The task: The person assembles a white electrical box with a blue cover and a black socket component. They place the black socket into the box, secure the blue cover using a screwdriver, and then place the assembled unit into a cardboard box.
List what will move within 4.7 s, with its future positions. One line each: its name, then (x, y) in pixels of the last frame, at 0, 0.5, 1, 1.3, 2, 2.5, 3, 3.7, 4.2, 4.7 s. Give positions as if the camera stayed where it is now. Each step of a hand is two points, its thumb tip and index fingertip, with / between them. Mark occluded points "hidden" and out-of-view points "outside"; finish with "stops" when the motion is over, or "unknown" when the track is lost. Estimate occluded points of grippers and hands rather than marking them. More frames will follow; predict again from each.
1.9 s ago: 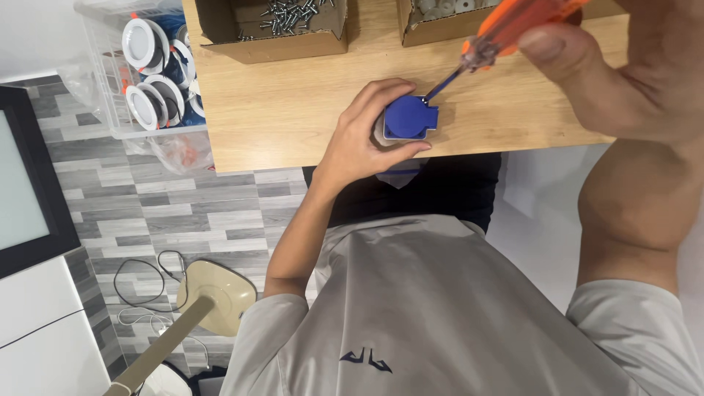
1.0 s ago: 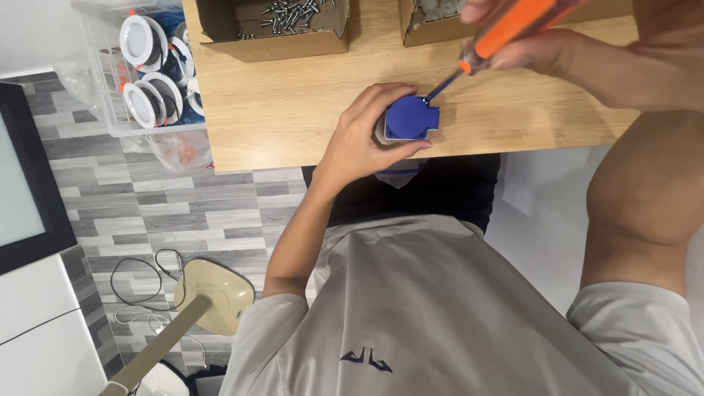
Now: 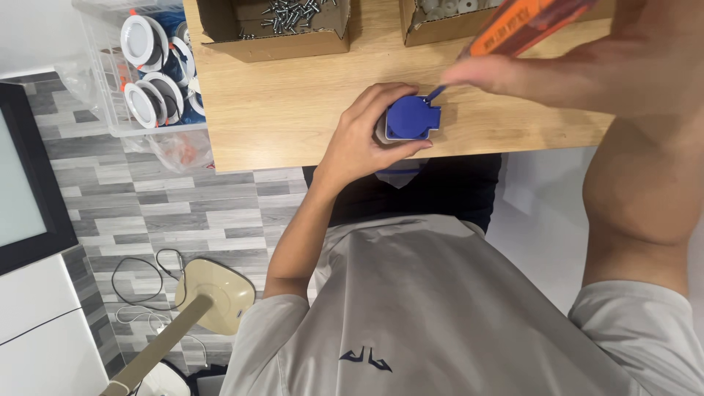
orange-handled screwdriver: (500, 38) (507, 58) (502, 52) (501, 60) (494, 68) (497, 63) (490, 73) (496, 66) (496, 72) (487, 54)
left hand: (431, 147)/(417, 90) (431, 148)/(416, 92) (431, 148)/(416, 91) (432, 148)/(416, 93) (431, 149)/(412, 95) (433, 149)/(417, 94) (432, 149)/(417, 95) (432, 149)/(416, 94) (433, 149)/(417, 94) (438, 145)/(406, 99)
right hand: (438, 64)/(500, 56) (479, 75)/(481, 70) (426, 79)/(499, 77) (451, 102)/(484, 12) (410, 96)/(493, 27) (492, 79)/(442, 37) (415, 101)/(495, 27) (449, 106)/(466, 7) (494, 94)/(476, 30) (434, 103)/(481, 20)

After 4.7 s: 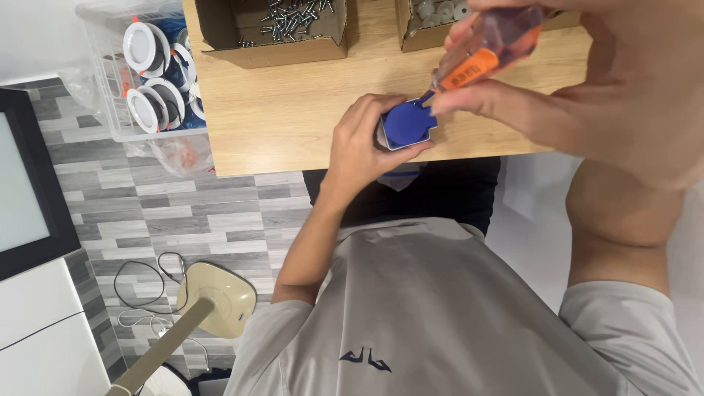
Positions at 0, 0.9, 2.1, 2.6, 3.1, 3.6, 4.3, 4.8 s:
orange-handled screwdriver: (479, 57) outside hidden (546, 77) (557, 100) (575, 113) (578, 102) (541, 109)
small silver screw: hidden hidden hidden (340, 80) (361, 112) (390, 136) (435, 135) (429, 133)
left hand: (435, 147)/(402, 102) (439, 138)/(407, 103) (442, 148)/(402, 93) (336, 108)/(315, 83) (365, 117)/(360, 113) (389, 140)/(386, 138) (431, 146)/(415, 105) (428, 144)/(415, 105)
right hand: (427, 105)/(472, 24) (500, 5)/outside unknown

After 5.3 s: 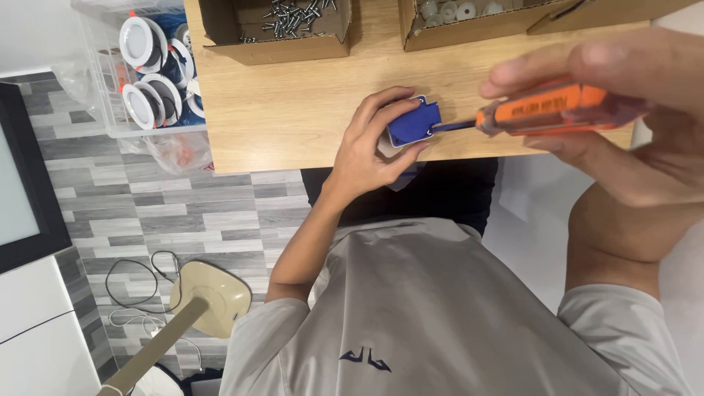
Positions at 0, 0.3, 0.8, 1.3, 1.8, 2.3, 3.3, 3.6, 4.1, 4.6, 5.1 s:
orange-handled screwdriver: (533, 112) (534, 121) (527, 133) (521, 134) (517, 138) (508, 140) (497, 144) (509, 156) (496, 137) (506, 163) (505, 135)
right hand: (532, 123)/(579, 49) (495, 164)/(567, 65) (474, 97)/(475, 89) (449, 156)/(548, 95) (502, 148)/(517, 111) (448, 174)/(504, 98) (451, 188)/(504, 110) (523, 152)/(483, 119) (425, 159)/(496, 90) (517, 145)/(482, 129) (428, 173)/(523, 102)

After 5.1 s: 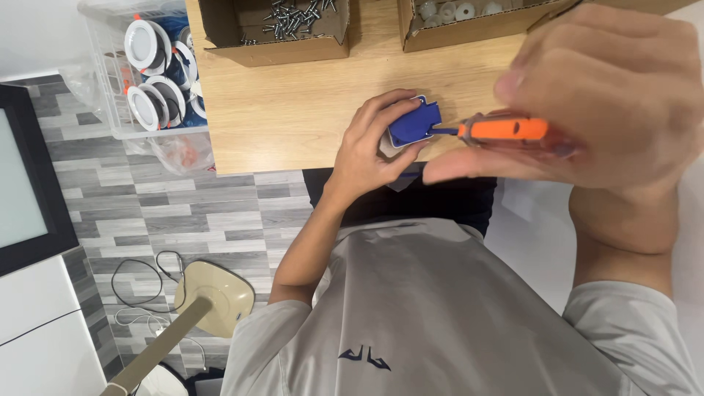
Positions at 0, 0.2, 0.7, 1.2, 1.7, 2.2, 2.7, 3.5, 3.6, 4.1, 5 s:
orange-handled screwdriver: (503, 132) (495, 139) (505, 137) (516, 182) (472, 142) (493, 150) (501, 123) (557, 58) (554, 35) outside (514, 90)
small silver screw: (430, 131) (430, 130) (430, 131) (429, 131) (429, 132) (430, 136) (436, 121) (431, 107) stops
left hand: (426, 140)/(416, 102) (427, 140)/(417, 101) (429, 139)/(417, 102) (426, 140)/(417, 103) (430, 142)/(413, 105) (414, 155)/(415, 115) (432, 177)/(411, 110) (440, 144)/(403, 104) (439, 144)/(403, 104) (439, 143)/(404, 102) (348, 114)/(321, 84)
right hand: (426, 171)/(520, 99) (462, 177)/(483, 105) (477, 171)/(500, 109) (520, 142)/(480, 154) (449, 159)/(475, 135) (497, 155)/(492, 118) (492, 150)/(501, 91) (576, 62)/(558, 7) (593, 46)/outside outside (568, 108)/(637, 91)

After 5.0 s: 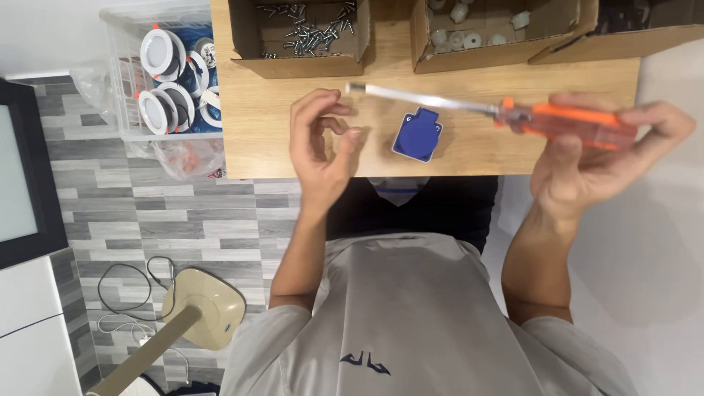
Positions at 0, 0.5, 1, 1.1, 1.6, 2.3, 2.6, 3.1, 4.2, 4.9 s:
orange-handled screwdriver: (517, 116) (505, 158) (502, 163) (503, 163) (505, 166) (577, 147) (575, 128) (561, 132) (537, 156) (528, 168)
small silver screw: (348, 87) (358, 143) (359, 149) (359, 150) (363, 155) (427, 175) (436, 160) stops
left hand: (362, 129)/(340, 101) (361, 146)/(361, 138) (356, 155)/(354, 146) (356, 156)/(354, 148) (363, 160)/(363, 153) (410, 167)/(414, 142) (424, 164)/(433, 123) (430, 163)/(428, 127) stops
right hand: (566, 134)/(627, 122) (555, 174)/(604, 158) (557, 178)/(600, 163) (556, 178)/(600, 165) (552, 179)/(602, 166) (666, 155)/(607, 107) (606, 136)/(667, 55) (574, 149)/(643, 69) (492, 187)/(582, 105) (492, 198)/(569, 142)

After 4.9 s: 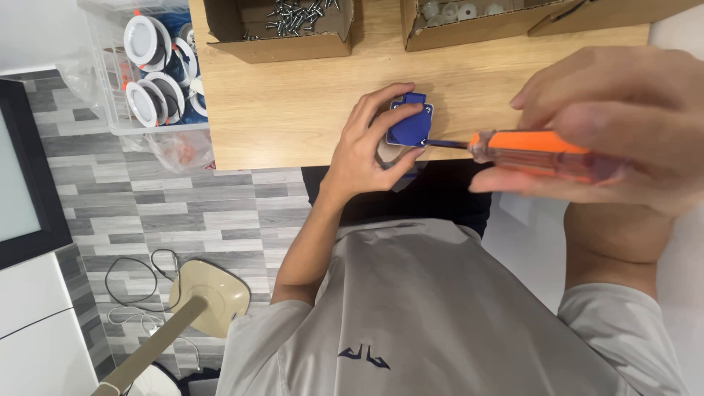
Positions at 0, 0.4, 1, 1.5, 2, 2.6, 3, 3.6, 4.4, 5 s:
orange-handled screwdriver: (523, 151) (521, 158) (518, 172) (521, 178) (514, 172) (522, 190) (516, 165) (502, 176) (506, 172) (501, 177)
right hand: (485, 184)/(567, 121) (501, 186)/(523, 136) (472, 195)/(527, 137) (558, 208)/(545, 160) (462, 177)/(540, 146) (521, 196)/(533, 195) (475, 186)/(540, 147) (440, 191)/(531, 146) (453, 175)/(524, 142) (515, 173)/(489, 153)

